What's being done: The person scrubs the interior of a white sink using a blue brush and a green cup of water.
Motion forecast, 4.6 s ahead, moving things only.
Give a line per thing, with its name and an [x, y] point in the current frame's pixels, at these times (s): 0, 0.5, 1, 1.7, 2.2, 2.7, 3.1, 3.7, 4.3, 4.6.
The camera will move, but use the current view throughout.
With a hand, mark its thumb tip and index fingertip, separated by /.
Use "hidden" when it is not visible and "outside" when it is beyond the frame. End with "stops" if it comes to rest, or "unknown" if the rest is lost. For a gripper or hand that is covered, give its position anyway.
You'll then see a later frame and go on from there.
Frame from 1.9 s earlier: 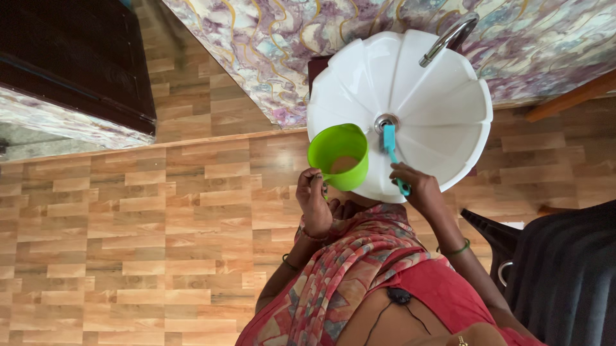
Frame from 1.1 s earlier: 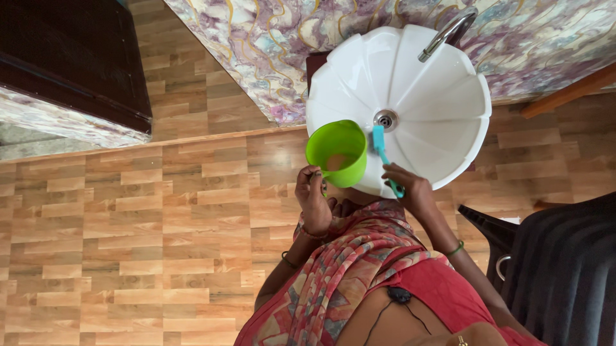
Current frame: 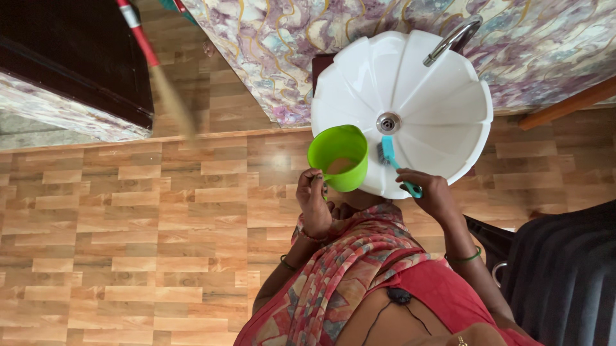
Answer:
green plastic cup: [339, 158] [349, 158] [353, 155] [352, 148] [352, 132] [350, 129] stops
blue scrub brush: [397, 166] [400, 171] [394, 159] [393, 164] [387, 151] [396, 148] [382, 162] [384, 147] [388, 143] [398, 133]
left hand: [320, 177]/[320, 171] [328, 176]/[328, 170] [332, 173]/[332, 167] [328, 168]/[328, 164] [329, 154]/[329, 150] [329, 153]/[329, 148] [329, 156]/[329, 151] stops
right hand: [406, 189]/[400, 177] [409, 195]/[400, 188] [400, 185]/[391, 177] [398, 190]/[389, 182] [391, 177]/[384, 171] [401, 175]/[393, 169] [398, 189]/[389, 176] [393, 171]/[385, 164] [399, 167]/[390, 160] [408, 145]/[404, 137]

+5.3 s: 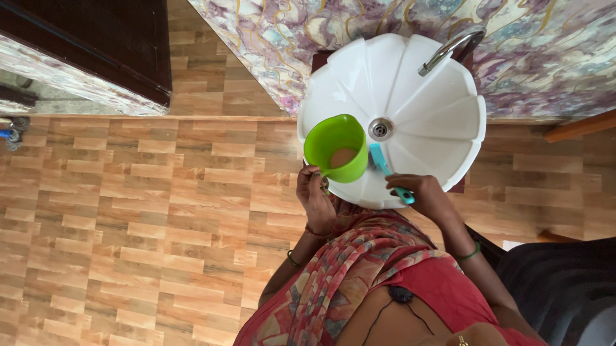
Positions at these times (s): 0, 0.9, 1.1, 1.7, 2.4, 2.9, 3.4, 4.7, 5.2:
green plastic cup: [336, 148] [341, 152] [340, 154] [343, 161] [340, 157] [340, 149] [329, 148] stops
blue scrub brush: [388, 173] [384, 155] [402, 161] [397, 163] [389, 179] [383, 161] [375, 157] [371, 171] [401, 177]
right hand: [398, 194]/[390, 186] [394, 177]/[384, 175] [410, 187]/[399, 179] [404, 189]/[395, 182] [392, 206]/[389, 196] [387, 186]/[381, 177] [381, 181]/[372, 173] [384, 194]/[372, 185] [411, 201]/[401, 190]

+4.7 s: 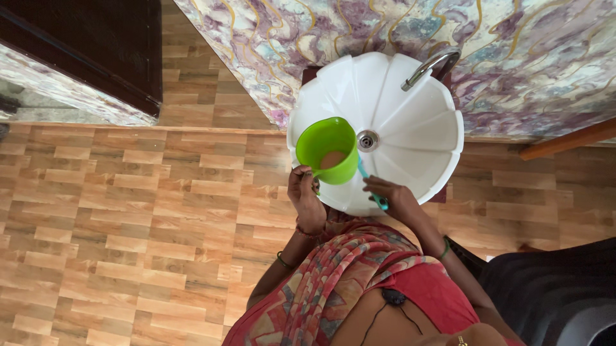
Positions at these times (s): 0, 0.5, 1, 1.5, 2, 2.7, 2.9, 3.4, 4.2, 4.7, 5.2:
green plastic cup: [327, 151] [329, 150] [329, 151] [331, 152] [334, 150] [335, 154] [335, 155] [340, 153] [337, 156] [339, 156] [335, 159]
blue scrub brush: [366, 177] [394, 183] [379, 169] [376, 160] [367, 174] [372, 170] [384, 161] [378, 171] [413, 160] [393, 170] [412, 152]
left hand: [308, 173]/[308, 169] [310, 172]/[311, 169] [310, 175]/[311, 170] [311, 175]/[312, 171] [315, 173]/[316, 169] [315, 175]/[316, 171] [315, 177]/[316, 173] [319, 176]/[321, 172] [316, 178]/[317, 174] stops
right hand: [377, 199]/[366, 190] [403, 207]/[393, 196] [387, 194]/[377, 186] [383, 181]/[378, 170] [377, 196]/[368, 188] [379, 194]/[371, 186] [388, 185]/[381, 176] [385, 195]/[374, 186] [416, 186]/[407, 175] [400, 196]/[393, 186] [422, 178]/[413, 165]

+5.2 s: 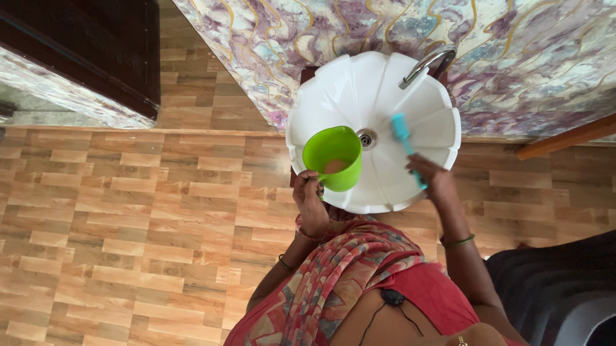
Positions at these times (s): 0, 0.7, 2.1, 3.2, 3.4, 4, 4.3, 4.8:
green plastic cup: [333, 159] [328, 162] [321, 161] [309, 161] [309, 158] [303, 157] [290, 151] [300, 150]
blue scrub brush: [409, 151] [382, 153] [382, 97] [359, 131] [358, 130] [348, 144] [334, 166] [344, 174]
left hand: [314, 179]/[316, 175] [310, 182]/[312, 179] [305, 182]/[306, 180] [296, 183]/[297, 180] [295, 181]/[297, 177] [290, 181]/[290, 177] [280, 181]/[283, 179] [287, 180]/[289, 177]
right hand: [419, 176]/[410, 164] [400, 170]/[388, 165] [393, 121]/[383, 116] [372, 150]/[360, 146] [369, 147]/[358, 142] [354, 160]/[348, 156] [342, 180]/[338, 174] [357, 188]/[352, 182]

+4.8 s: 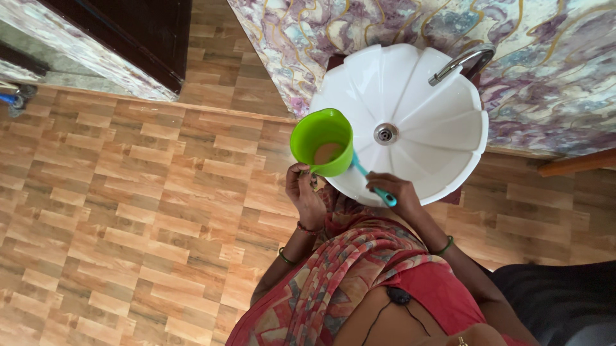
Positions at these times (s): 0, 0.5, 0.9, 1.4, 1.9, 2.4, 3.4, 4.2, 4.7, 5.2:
green plastic cup: [322, 142] [331, 144] [337, 145] [342, 147] [346, 149] [360, 152] [360, 153] [363, 153] [356, 155] [355, 155]
blue scrub brush: [363, 172] [390, 173] [394, 178] [402, 196] [407, 194] [411, 180] [428, 180] [411, 165] [416, 162] [438, 142]
left hand: [305, 171]/[308, 168] [313, 170]/[314, 168] [317, 171]/[319, 167] [321, 172]/[322, 168] [326, 172]/[329, 170] [334, 174]/[337, 172] [335, 172]/[338, 168] [336, 170]/[340, 167] [332, 172]/[335, 169] [331, 174]/[334, 170]
right hand: [374, 188]/[370, 181] [397, 189]/[394, 182] [401, 199]/[396, 193] [413, 213]/[407, 205] [413, 209]/[408, 202] [415, 201]/[408, 188] [429, 196]/[426, 185] [418, 187]/[412, 176] [421, 179]/[414, 170] [439, 166]/[432, 155]

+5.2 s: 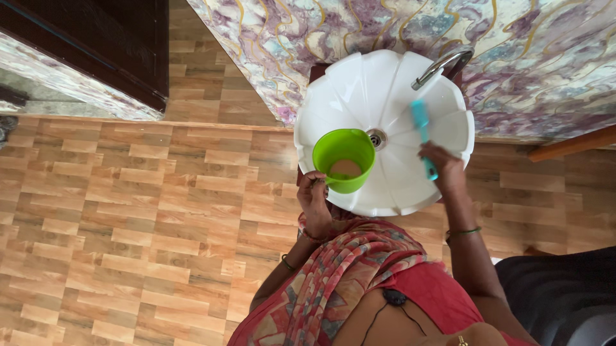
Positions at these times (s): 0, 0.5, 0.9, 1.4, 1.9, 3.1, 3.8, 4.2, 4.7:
blue scrub brush: [424, 138] [427, 119] [407, 132] [389, 162] [392, 161] [396, 154] [393, 152] [392, 147] [390, 153]
right hand: [428, 162]/[420, 153] [432, 139]/[425, 134] [417, 150]/[408, 144] [397, 174]/[393, 170] [400, 174]/[397, 170] [400, 172]/[399, 163] [397, 162]/[396, 156] [396, 157]/[394, 151] [395, 167]/[392, 160]

